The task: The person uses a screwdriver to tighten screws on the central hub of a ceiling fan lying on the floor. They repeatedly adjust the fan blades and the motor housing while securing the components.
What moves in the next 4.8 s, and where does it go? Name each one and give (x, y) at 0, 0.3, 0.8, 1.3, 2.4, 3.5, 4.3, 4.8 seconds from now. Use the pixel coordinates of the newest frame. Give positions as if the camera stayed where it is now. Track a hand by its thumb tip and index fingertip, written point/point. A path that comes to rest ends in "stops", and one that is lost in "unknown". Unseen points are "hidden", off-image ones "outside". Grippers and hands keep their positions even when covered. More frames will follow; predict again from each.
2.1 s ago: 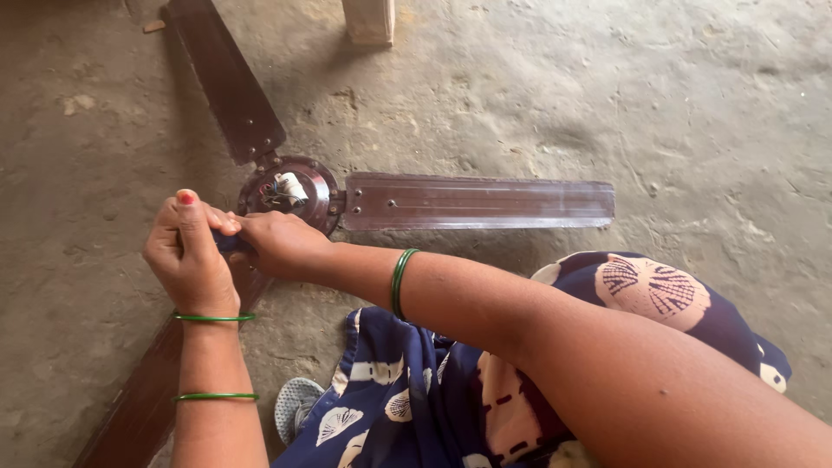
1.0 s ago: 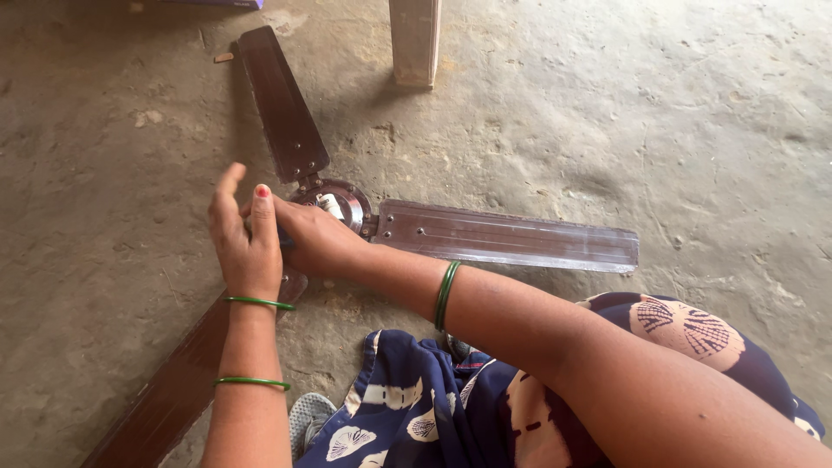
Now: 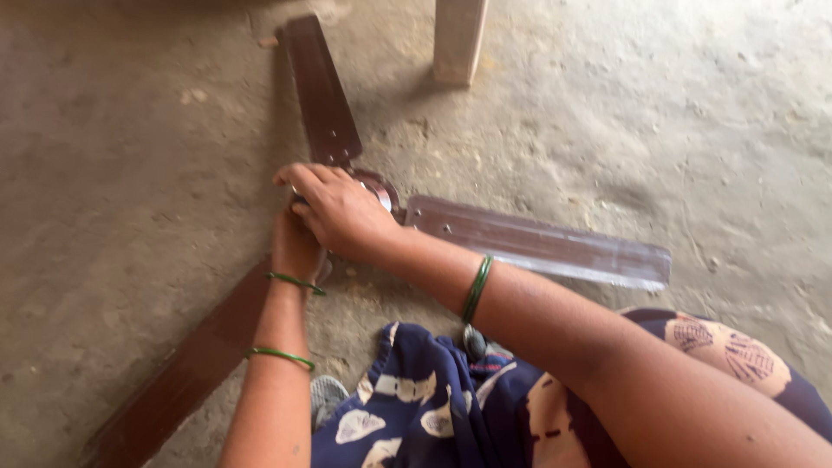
blue-handled screwdriver: (300, 203) (291, 199) (295, 205) (311, 208) (322, 204) (326, 204) stops
left hand: (338, 202)/(330, 177) (328, 203)/(321, 183) (325, 202)/(324, 181) (327, 205)/(320, 190) (347, 203)/(332, 182) (352, 207)/(338, 181) (354, 208)/(340, 186) (354, 218)/(348, 197)
right hand: (298, 212)/(281, 180) (291, 212)/(272, 179) (295, 214)/(272, 181) (302, 218)/(278, 181) (319, 214)/(298, 178) (321, 213)/(306, 175) (321, 216)/(310, 179) (322, 222)/(314, 187)

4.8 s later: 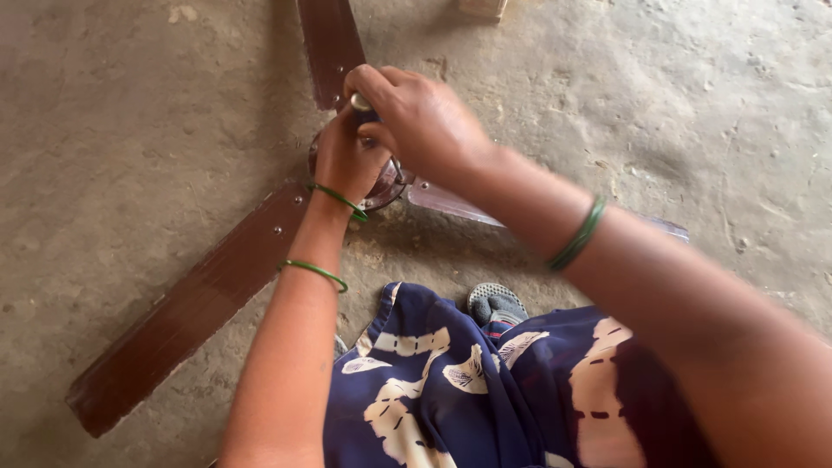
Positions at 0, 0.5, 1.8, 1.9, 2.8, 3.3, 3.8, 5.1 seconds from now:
blue-handled screwdriver: (367, 118) hidden (402, 190) (407, 189) (387, 176) (470, 185) (439, 140) hidden
left hand: (392, 133)/(385, 109) (349, 204)/(339, 206) (366, 236)/(357, 197) (357, 233)/(354, 197) (361, 230)/(354, 195) (379, 241)/(365, 194) (377, 234)/(368, 187) (379, 232)/(366, 183)
right hand: (363, 132)/(356, 88) (412, 164)/(432, 157) (438, 188)/(444, 175) (436, 195)/(441, 183) (423, 183)/(431, 172) (490, 200)/(465, 178) (458, 136)/(443, 133) (430, 146)/(435, 135)

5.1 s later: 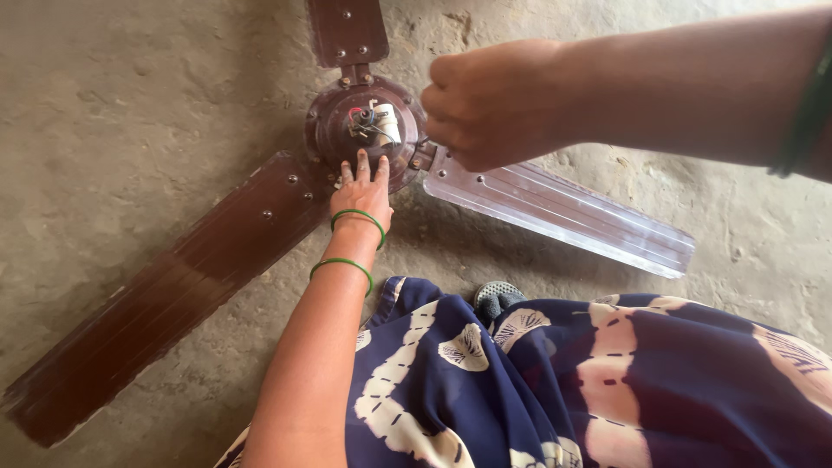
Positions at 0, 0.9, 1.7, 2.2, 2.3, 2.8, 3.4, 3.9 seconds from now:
blue-handled screwdriver: hidden hidden (438, 127) (383, 113) (356, 127) (318, 151) (307, 142) (293, 141)
left hand: (389, 214)/(382, 156) (391, 198)/(385, 151) (412, 197)/(396, 160) (389, 127)/(380, 78) (382, 136)/(363, 97) (339, 146)/(330, 109) (330, 143)/(321, 118) (320, 151)/(310, 120)
right hand: (496, 129)/(506, 116) (483, 73)/(484, 67) (457, 107)/(476, 111) (403, 150)/(372, 69) (372, 161)/(321, 77) (307, 203)/(299, 129) (298, 183)/(277, 128) (284, 183)/(260, 131)

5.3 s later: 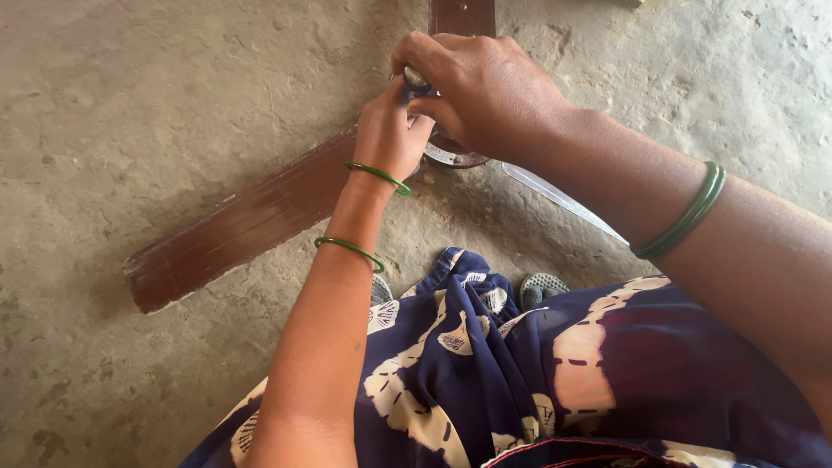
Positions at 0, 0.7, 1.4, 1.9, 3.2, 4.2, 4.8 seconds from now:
blue-handled screwdriver: (413, 88) (415, 91) (410, 94) (418, 92) (476, 72) (456, 77) (453, 72)
left hand: (425, 111)/(422, 85) (425, 112)/(419, 94) (426, 109)/(419, 84) (452, 71)/(421, 35) (491, 24)/(457, 48) (492, 45)/(464, 64) (480, 31)/(450, 63)
right hand: (409, 114)/(406, 66) (414, 115)/(408, 74) (410, 117)/(403, 69) (445, 82)/(434, 48) (469, 183)/(454, 158) (471, 174)/(455, 142) (466, 179)/(452, 147)

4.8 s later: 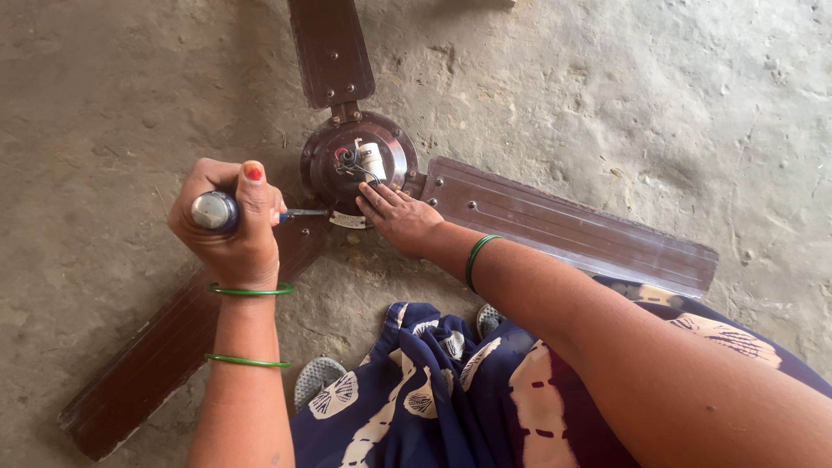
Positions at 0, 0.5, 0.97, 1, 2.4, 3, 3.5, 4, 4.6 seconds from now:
blue-handled screwdriver: (254, 213) (276, 222) (168, 238) (162, 238) (185, 191) (170, 193) stops
left hand: (256, 168)/(256, 194) (282, 180)/(274, 199) (70, 202)/(96, 228) (61, 203)/(87, 228) (120, 131)/(135, 160) (91, 139)/(100, 169) stops

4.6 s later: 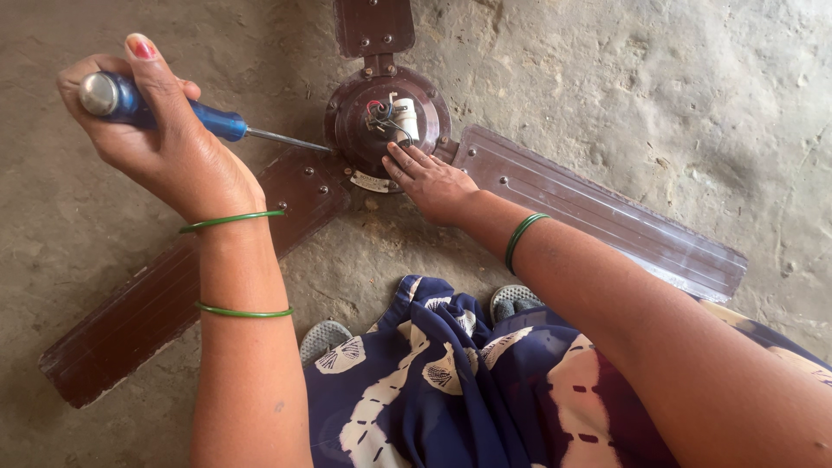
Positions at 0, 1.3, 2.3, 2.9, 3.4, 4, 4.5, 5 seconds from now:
blue-handled screwdriver: (212, 121) (219, 105) (239, 119) (239, 118) (270, 129) (318, 146) (271, 128) (217, 106)
left hand: (136, 47)/(146, 88) (283, 99)/(294, 107) (280, 101)/(291, 105) (285, 114)/(292, 115) (348, 126)/(319, 88) (319, 110)/(294, 93) (282, 94)/(279, 82) (229, 53)/(218, 68)
right hand: (420, 187)/(385, 157) (412, 190)/(378, 157) (325, 154)/(320, 140) (323, 133)/(305, 120) (110, 166)/(108, 127) (296, 117)/(279, 85) (117, 83)/(126, 97) (358, 205)/(351, 161)

